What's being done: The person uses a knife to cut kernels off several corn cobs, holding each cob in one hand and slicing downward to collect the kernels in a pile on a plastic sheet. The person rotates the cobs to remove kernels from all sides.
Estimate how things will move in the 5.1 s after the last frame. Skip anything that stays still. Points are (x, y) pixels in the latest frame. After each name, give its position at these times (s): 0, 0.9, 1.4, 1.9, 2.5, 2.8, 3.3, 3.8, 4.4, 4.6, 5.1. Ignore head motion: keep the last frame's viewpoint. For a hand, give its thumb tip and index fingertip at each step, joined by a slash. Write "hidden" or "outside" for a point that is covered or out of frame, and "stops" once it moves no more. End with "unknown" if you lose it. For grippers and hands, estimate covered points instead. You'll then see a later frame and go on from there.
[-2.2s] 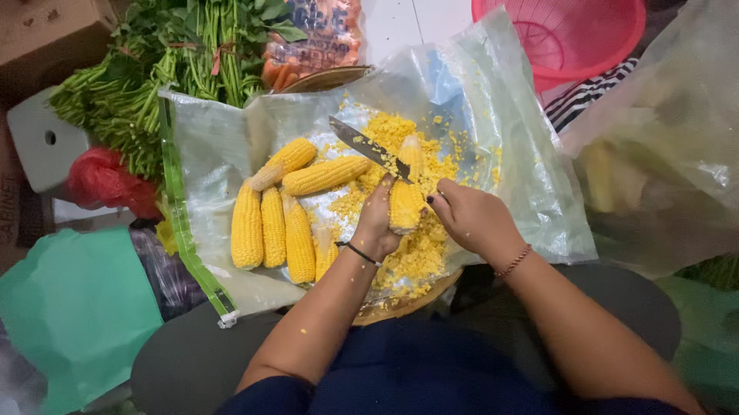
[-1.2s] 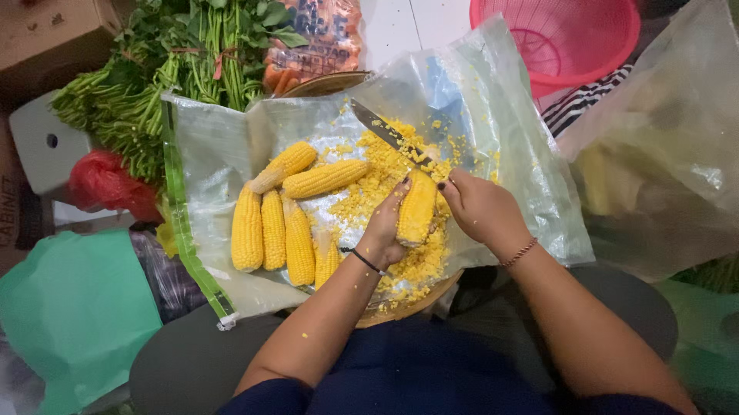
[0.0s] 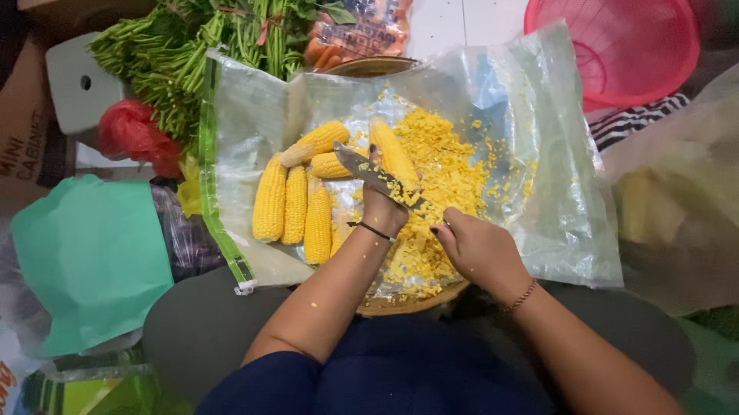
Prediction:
kitchen knife: (385, 182) (411, 152) (396, 187) (393, 171) (413, 154) (433, 127) (391, 185) (400, 164) (417, 141) (386, 185) (385, 182)
partly shaved corn cob: (395, 158) (428, 181) (409, 166) (420, 170) (424, 178) (444, 190) (404, 157) (418, 168) (422, 173) (393, 152) (412, 160)
left hand: (372, 149)/(390, 151) (406, 169)/(423, 167) (391, 153)/(409, 156) (402, 161)/(420, 163) (411, 163)/(431, 161) (429, 174)/(448, 176) (385, 149)/(404, 151) (401, 165)/(419, 166) (405, 158)/(429, 164) (372, 145)/(393, 143) (393, 154)/(411, 154)
right hand: (436, 229)/(452, 230) (454, 201)/(465, 206) (445, 231)/(461, 232) (443, 218)/(459, 219) (461, 205)/(467, 206) (476, 180)/(488, 185) (444, 229)/(460, 232) (450, 210)/(464, 215) (466, 192)/(478, 199) (444, 226)/(455, 227) (443, 221)/(459, 223)

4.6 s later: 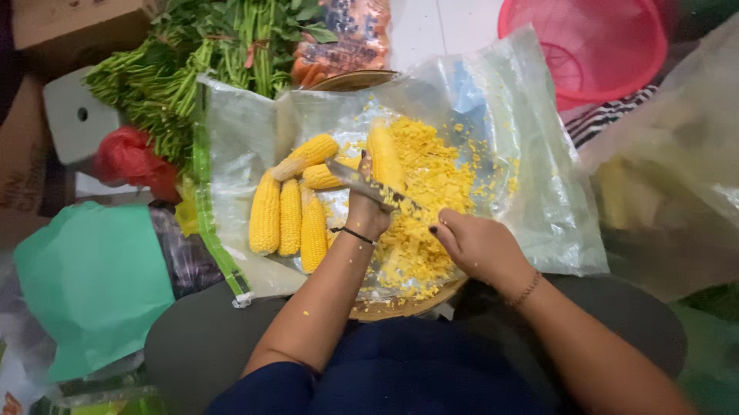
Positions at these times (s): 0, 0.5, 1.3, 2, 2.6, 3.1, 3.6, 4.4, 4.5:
kitchen knife: (379, 193) (379, 190) (389, 172) (397, 157) (406, 151) (427, 124) (375, 194) (374, 187) (375, 188)
partly shaved corn cob: (386, 161) (404, 168) (419, 178) (427, 184) (419, 183) (417, 177) (381, 158) (410, 172) (406, 172)
left hand: (364, 155)/(385, 153) (386, 163)/(403, 163) (402, 173)/(419, 177) (407, 178)/(425, 177) (404, 171)/(424, 178) (402, 166)/(420, 164) (363, 146)/(385, 146) (394, 169)/(413, 173) (388, 165)/(407, 167)
right hand: (437, 229)/(449, 230) (436, 224)/(452, 225) (442, 211)/(456, 213) (450, 202)/(461, 206) (459, 196)/(471, 200) (477, 178)/(485, 185) (434, 232)/(451, 234) (431, 223)/(445, 223) (433, 225)/(447, 226)

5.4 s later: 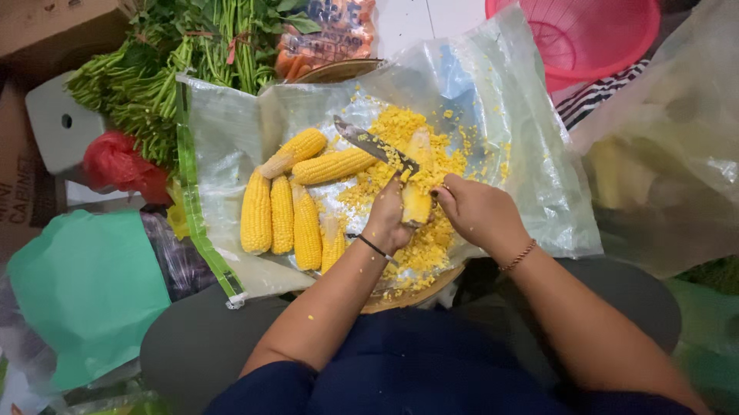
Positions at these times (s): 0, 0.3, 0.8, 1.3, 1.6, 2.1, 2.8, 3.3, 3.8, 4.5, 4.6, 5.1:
kitchen knife: (385, 152) (393, 151) (396, 142) (413, 114) (380, 181) (370, 187) (374, 183) (384, 164) (402, 135) (384, 177) (373, 189) (369, 185)
partly shaved corn cob: (418, 179) (415, 179) (425, 188) (402, 154) (379, 158) (383, 162) (389, 163) (404, 173) (432, 190) (382, 154) (385, 159) (402, 167)
left hand: (397, 177)/(415, 178) (398, 169)/(420, 169) (410, 175)/(432, 179) (413, 179)/(385, 143) (366, 154)/(381, 149) (369, 162)/(374, 150) (377, 167)/(388, 158) (389, 176)/(403, 171) (413, 184)/(425, 169) (374, 149)/(386, 150) (375, 151)/(388, 154) (390, 167)/(402, 170)
right hand: (437, 193)/(450, 197) (441, 189)/(456, 196) (448, 179)/(459, 184) (465, 171)/(469, 191) (433, 212)/(444, 216) (422, 220)/(440, 220) (425, 214)/(442, 215) (437, 202)/(450, 206) (450, 179)/(463, 184) (440, 212)/(451, 216) (431, 222)/(442, 222) (424, 220)/(441, 219)

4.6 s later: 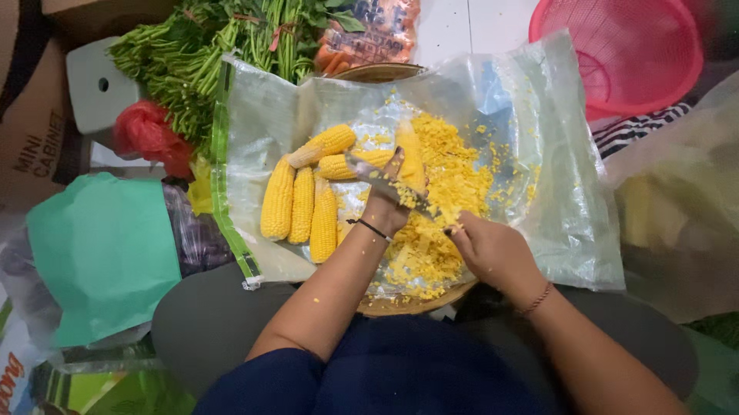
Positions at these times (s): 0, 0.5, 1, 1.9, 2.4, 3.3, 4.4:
kitchen knife: (396, 190) (392, 185) (401, 176) (418, 156) (432, 142) (390, 201) (397, 182)
partly shaved corn cob: (409, 159) (426, 169) (425, 171) (432, 172) (443, 186) (397, 161) (416, 172)
left hand: (400, 150)/(413, 155) (415, 169)/(425, 172) (412, 169)/(427, 172) (416, 174)/(428, 172) (431, 176)/(448, 178) (388, 156)/(380, 141) (403, 167)/(418, 164)
right hand: (453, 230)/(464, 231) (446, 227)/(463, 229) (453, 220)/(467, 225) (466, 203)/(480, 210) (477, 194)/(489, 202) (444, 240)/(458, 245) (451, 223)/(465, 226)

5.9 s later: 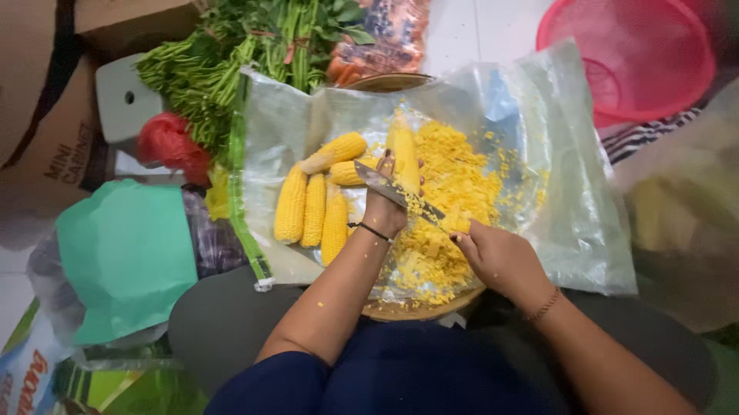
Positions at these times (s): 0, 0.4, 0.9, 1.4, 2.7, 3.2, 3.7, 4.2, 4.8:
kitchen knife: (401, 195) (400, 194) (404, 179) (419, 163) (404, 192) (410, 171) (436, 149) (398, 193) (397, 188)
partly shaved corn cob: (404, 154) (407, 163) (443, 181) (450, 189) (414, 166) (444, 183) (459, 202) (408, 154) (425, 170)
left hand: (389, 157)/(401, 150) (395, 164)/(397, 155) (425, 185)/(439, 185) (436, 189)/(445, 183) (401, 172)/(407, 159) (421, 193)/(435, 191) (443, 199)/(450, 180) (396, 157)/(407, 156) (415, 173)/(427, 178)
right hand: (457, 238)/(475, 245) (452, 233)/(470, 238) (454, 219)/(470, 225) (468, 209)/(483, 215) (458, 231)/(474, 241) (459, 212)/(476, 222) (477, 191)/(493, 201) (452, 236)/(468, 239) (448, 229)/(466, 232)

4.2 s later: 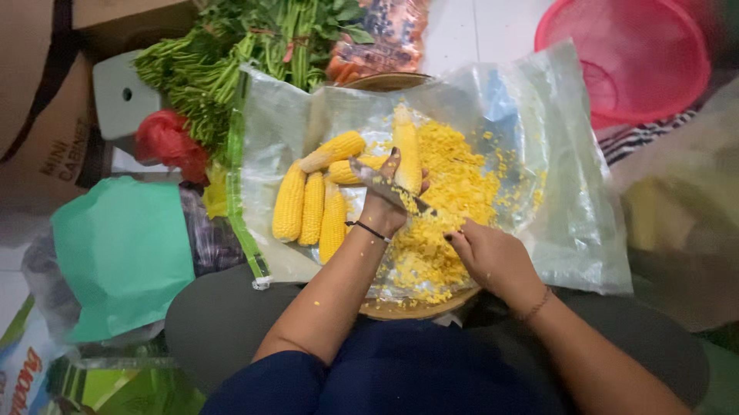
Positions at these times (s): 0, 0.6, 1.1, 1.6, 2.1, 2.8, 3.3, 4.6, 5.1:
kitchen knife: (396, 193) (395, 188) (400, 189) (413, 175) (425, 162) (445, 141) (447, 137) (407, 182) (423, 159)
partly shaved corn cob: (406, 153) (423, 169) (418, 169) (427, 173) (437, 180) (461, 199) (460, 200) (427, 173) (442, 185)
left hand: (394, 155)/(405, 155) (413, 173)/(425, 177) (408, 174)/(421, 178) (414, 179)/(427, 181) (423, 179)/(437, 184) (445, 192)/(463, 197) (444, 193)/(461, 199) (415, 180)/(427, 182) (426, 185)/(438, 186)
right hand: (451, 236)/(466, 239) (446, 229)/(464, 231) (451, 228)/(468, 235) (458, 218)/(475, 228) (470, 206)/(483, 216) (486, 185)/(493, 195) (490, 184)/(501, 195) (454, 220)/(471, 228) (466, 202)/(481, 212)

